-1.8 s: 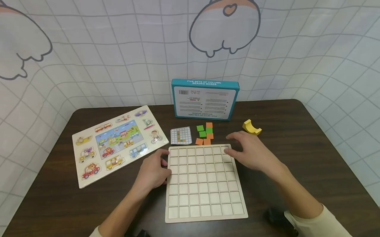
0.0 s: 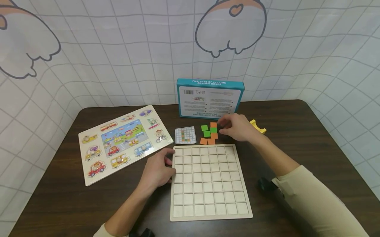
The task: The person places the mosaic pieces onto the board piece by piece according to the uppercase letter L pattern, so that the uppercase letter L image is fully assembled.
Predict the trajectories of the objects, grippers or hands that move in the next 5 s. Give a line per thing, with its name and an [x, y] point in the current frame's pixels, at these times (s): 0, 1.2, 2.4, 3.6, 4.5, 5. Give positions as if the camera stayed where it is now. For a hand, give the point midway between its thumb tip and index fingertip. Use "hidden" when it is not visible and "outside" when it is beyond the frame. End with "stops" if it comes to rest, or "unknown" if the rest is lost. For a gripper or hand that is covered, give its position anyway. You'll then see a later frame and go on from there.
orange square mosaic tile: [213, 125] [213, 125] [217, 124] [215, 132] [202, 147] [198, 154]
right hand: [218, 127] [213, 125] [217, 124] [214, 131] [201, 147] [199, 153]

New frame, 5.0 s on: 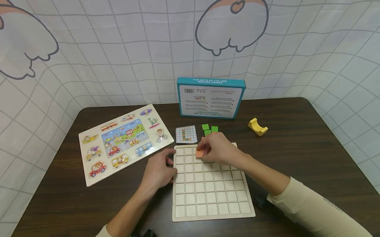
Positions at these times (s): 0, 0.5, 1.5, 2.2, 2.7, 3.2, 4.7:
right hand: [200, 152] [198, 156] [198, 157] [198, 157] [198, 155] [201, 148] [215, 131]

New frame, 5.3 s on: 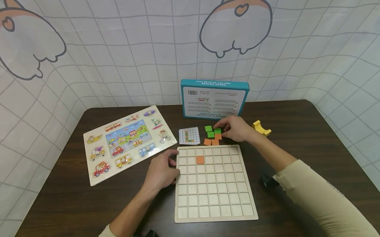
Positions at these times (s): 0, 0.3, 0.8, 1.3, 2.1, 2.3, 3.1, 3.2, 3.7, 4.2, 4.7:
green square mosaic tile: [217, 131] [218, 131] [219, 131] [219, 130] [220, 130] [220, 130] [222, 131] [222, 131] [220, 134] [216, 139] [214, 141]
right hand: [217, 131] [218, 131] [218, 130] [217, 131] [218, 129] [218, 130] [219, 131] [219, 131] [218, 134] [215, 138] [213, 141]

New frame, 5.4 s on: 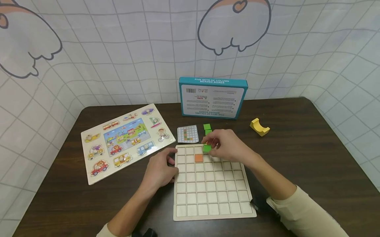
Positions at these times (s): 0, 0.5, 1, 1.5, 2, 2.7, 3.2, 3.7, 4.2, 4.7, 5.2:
green square mosaic tile: [207, 149] [205, 155] [202, 161] [201, 164] stops
right hand: [206, 147] [203, 155] [202, 160] [200, 164] [201, 165] [200, 166] [200, 166] [200, 165] [202, 161] [202, 157] [204, 155]

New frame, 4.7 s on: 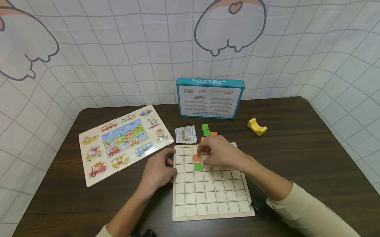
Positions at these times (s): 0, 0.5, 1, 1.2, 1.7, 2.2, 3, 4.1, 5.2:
right hand: [200, 158] [202, 155] [205, 149] [207, 145] [212, 136] [213, 133] [212, 133] [214, 133] [213, 136]

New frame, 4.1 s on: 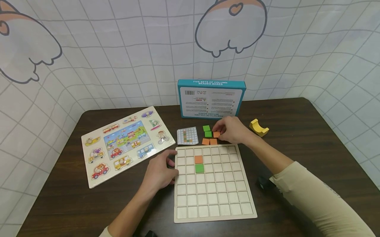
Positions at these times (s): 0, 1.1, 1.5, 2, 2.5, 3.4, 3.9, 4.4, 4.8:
orange square mosaic tile: [217, 134] [215, 138] [214, 141] [212, 146] [210, 150] [205, 157] [204, 163] [202, 169] [201, 174]
right hand: [215, 134] [214, 137] [212, 141] [209, 146] [208, 149] [205, 157] [202, 163] [201, 168] [201, 173]

